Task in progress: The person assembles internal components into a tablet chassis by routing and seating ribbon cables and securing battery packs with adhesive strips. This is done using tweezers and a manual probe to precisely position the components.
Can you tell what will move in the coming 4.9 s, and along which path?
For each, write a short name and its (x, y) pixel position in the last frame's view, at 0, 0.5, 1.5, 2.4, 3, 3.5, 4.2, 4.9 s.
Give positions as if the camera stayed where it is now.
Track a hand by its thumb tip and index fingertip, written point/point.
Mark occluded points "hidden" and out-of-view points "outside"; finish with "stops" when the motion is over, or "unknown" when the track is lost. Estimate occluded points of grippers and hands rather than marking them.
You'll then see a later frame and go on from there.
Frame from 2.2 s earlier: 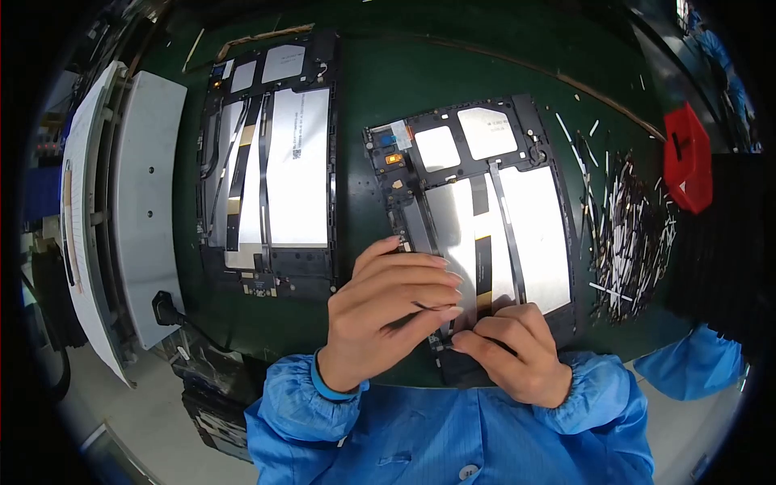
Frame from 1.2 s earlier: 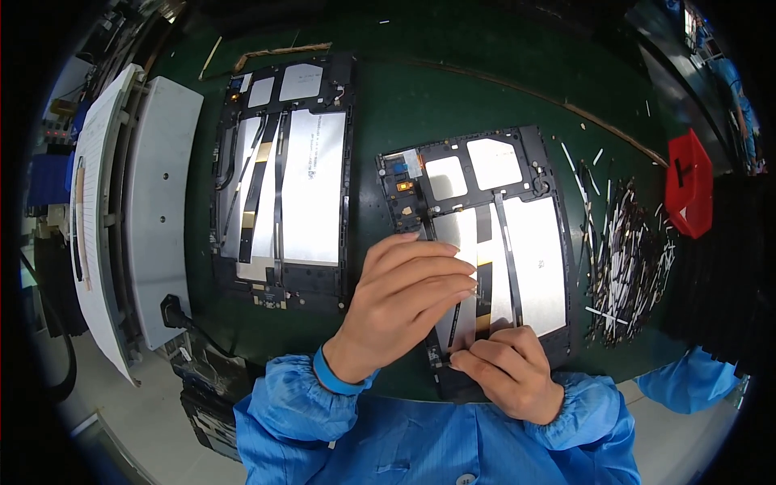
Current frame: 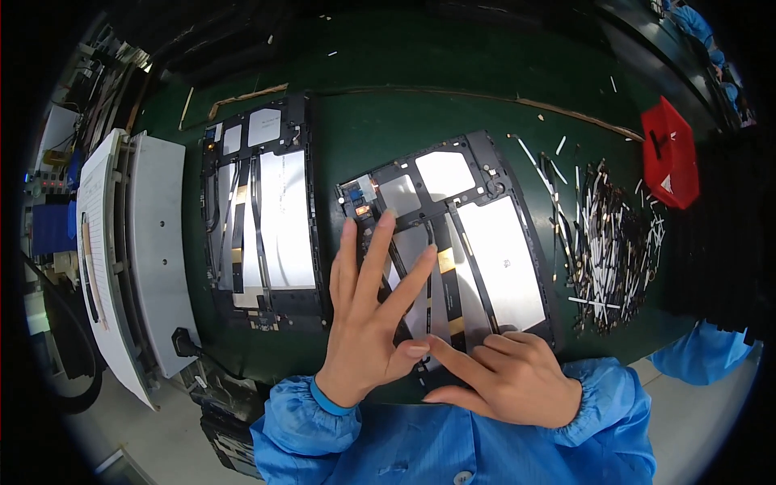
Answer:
black tablet chassis with silver panels: (451, 257) (448, 263) (240, 209) stops
thin black ribbon cable: (429, 286) (209, 207) stops
left hand: (443, 343)/(432, 255) (418, 340)/(372, 293) (184, 237)/(191, 210) (173, 307)/(160, 281) (746, 335)/(754, 262) unknown
right hand: (439, 398)/(442, 342) (542, 324)/(564, 287) (298, 290)/(326, 223) (304, 319)/(328, 232) unknown

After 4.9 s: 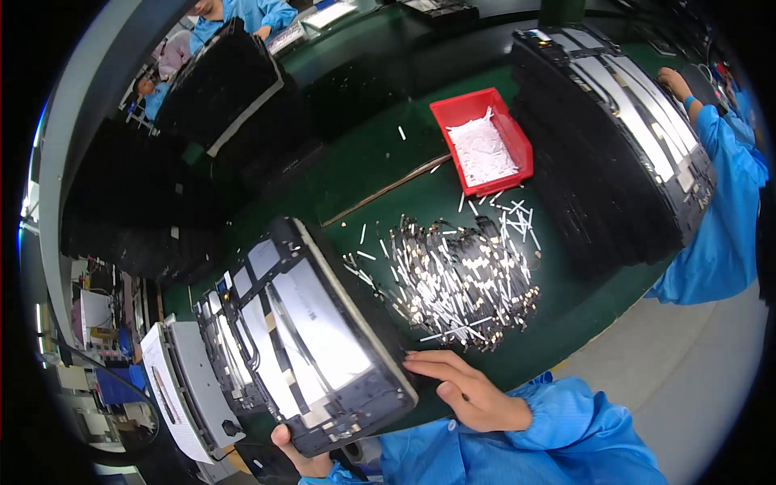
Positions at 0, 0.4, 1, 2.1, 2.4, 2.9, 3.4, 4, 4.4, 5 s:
stack of tablet chassis on black trays: (318, 339) (333, 345) (338, 348) hidden hidden hidden hidden hidden hidden hidden
thin black ribbon cable: hidden hidden hidden hidden hidden (344, 395) (335, 350) (313, 357) (318, 356) (325, 428)
black probe tool: hidden hidden hidden (373, 446) (355, 430) (345, 426) (336, 420) (330, 425) (328, 424) (334, 434)
left hand: (276, 427)/(292, 391) (287, 435)/(304, 400) (295, 431)/(277, 392) (324, 481)/(324, 451) outside/(334, 439) outside/(319, 429) (327, 431)/(319, 425) (321, 430)/(327, 428) (332, 424)/(325, 431) (344, 460)/(349, 447)
right hand: (438, 390)/(412, 364) (482, 330)/(485, 321) (491, 317)/(488, 302) (352, 450)/(353, 438) (342, 433)/(337, 422) (333, 430)/(328, 417) (329, 419)/(330, 412) (327, 431)/(323, 419) (327, 429)/(321, 418) (326, 436)/(323, 422)

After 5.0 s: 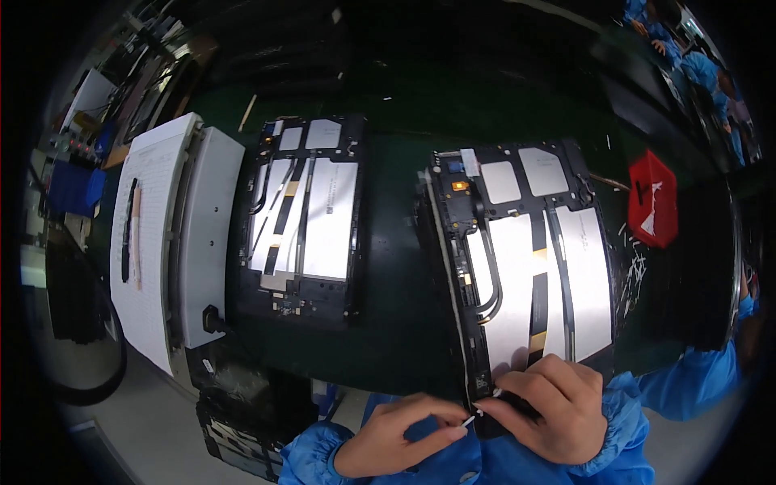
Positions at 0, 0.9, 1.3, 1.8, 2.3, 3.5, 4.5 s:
thin black ribbon cable: (495, 394) (454, 424) (432, 438) (430, 377) (505, 346) (458, 387) (479, 309)
black probe tool: (519, 404) hidden hidden (547, 378) hidden (513, 391) (504, 394)
left hand: (460, 434)/(463, 417) (495, 426)/(516, 415) (490, 391)/(494, 371) (499, 365)/(495, 343) (512, 348)/(516, 330) (455, 424)/(458, 373) (459, 398)/(455, 385)
right hand: (486, 404)/(500, 386) (692, 246)/(693, 231) (625, 368)/(618, 325) (503, 395)/(504, 381) (501, 403)/(496, 389) (508, 401)/(506, 377) (506, 402)/(502, 376)

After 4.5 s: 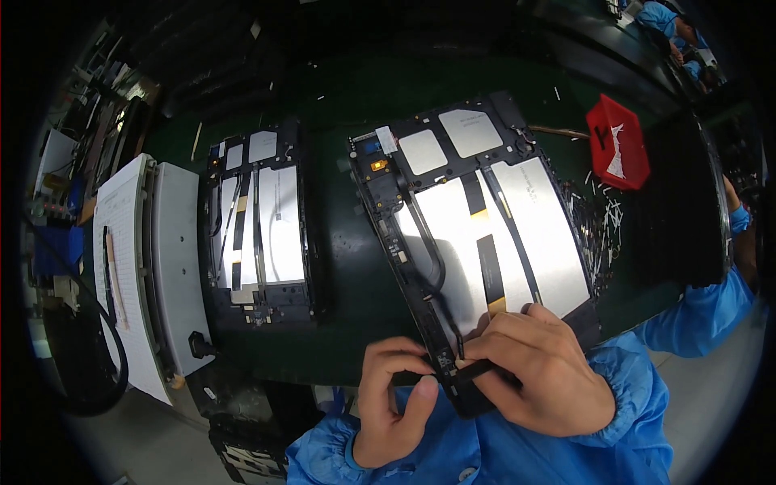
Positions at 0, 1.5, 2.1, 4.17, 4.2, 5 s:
thin black ribbon cable: (432, 285) (388, 413) (452, 350) (463, 271) (461, 273) (455, 265)
black probe tool: (478, 369) (494, 376) hidden hidden hidden hidden
left hand: (434, 380)/(427, 367) (448, 361)/(422, 336) (482, 346)/(462, 339) (474, 345)/(465, 246) (472, 334)/(464, 236) (429, 378)/(392, 292)
right hand: (483, 377)/(470, 350) (485, 393)/(472, 357) (494, 382)/(485, 364) (487, 405)/(484, 334) (480, 414)/(480, 327) (578, 283)/(572, 237)

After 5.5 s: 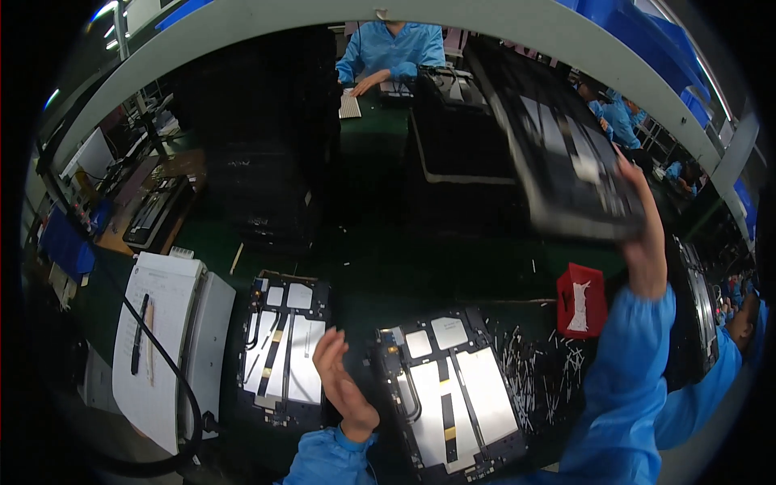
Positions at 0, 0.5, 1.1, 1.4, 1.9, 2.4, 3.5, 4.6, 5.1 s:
black tablet chassis with silver panels: (558, 145) (478, 75) (483, 81) stops
thin black ribbon cable: hidden hidden hidden (535, 388) (534, 461) (517, 456) (490, 417) (444, 408) (438, 408)
black probe tool: hidden hidden hidden hidden (581, 452) (542, 463) (455, 458) (442, 462) (443, 462)
left hand: (337, 387)/(337, 334) (381, 399)/(374, 363) (353, 398)/(355, 368) (345, 412)/(343, 387) (517, 474)/(522, 453) outside (404, 469)/(410, 471) (413, 465)/(404, 461) (413, 464)/(404, 461)
right hand: (629, 165)/(608, 152) (523, 81)/(519, 83) (535, 389)/(546, 380) (535, 389)/(539, 387) (551, 452)/(552, 450) (514, 467)/(503, 458) (441, 463)/(447, 453) (432, 466)/(435, 455) (436, 469)/(435, 453)

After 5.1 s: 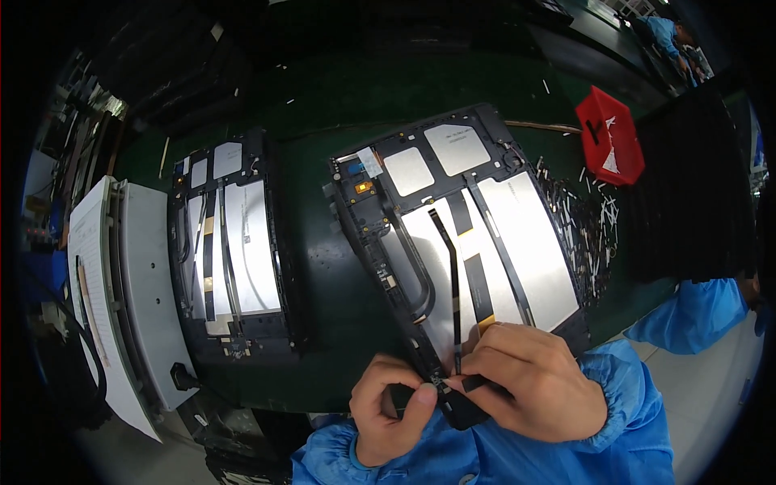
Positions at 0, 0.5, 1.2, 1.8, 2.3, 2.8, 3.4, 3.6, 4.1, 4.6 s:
thin black ribbon cable: (456, 291) (455, 289) (466, 278) (443, 349) (424, 399) (424, 392) (426, 380) (414, 378) (455, 351) (442, 370)
black probe tool: (478, 382) (480, 382) (479, 383) (466, 376) hidden hidden hidden hidden (523, 366) hidden
left hand: (432, 385)/(419, 382) (440, 382)/(419, 380) (428, 382)/(417, 381) (430, 377)/(416, 379) (407, 410)/(405, 400) (405, 411)/(405, 400) (434, 365)/(405, 370) (456, 354)/(463, 342) (451, 350)/(454, 337) (458, 354)/(458, 338)
right hand: (467, 393)/(464, 369) (473, 394)/(469, 369) (456, 389)/(459, 375) (467, 384)/(464, 367) (448, 398)/(460, 384) (479, 426)/(460, 410) (636, 156)/(637, 144) (626, 200)/(618, 177) (490, 389)/(475, 376) (478, 392)/(469, 382)

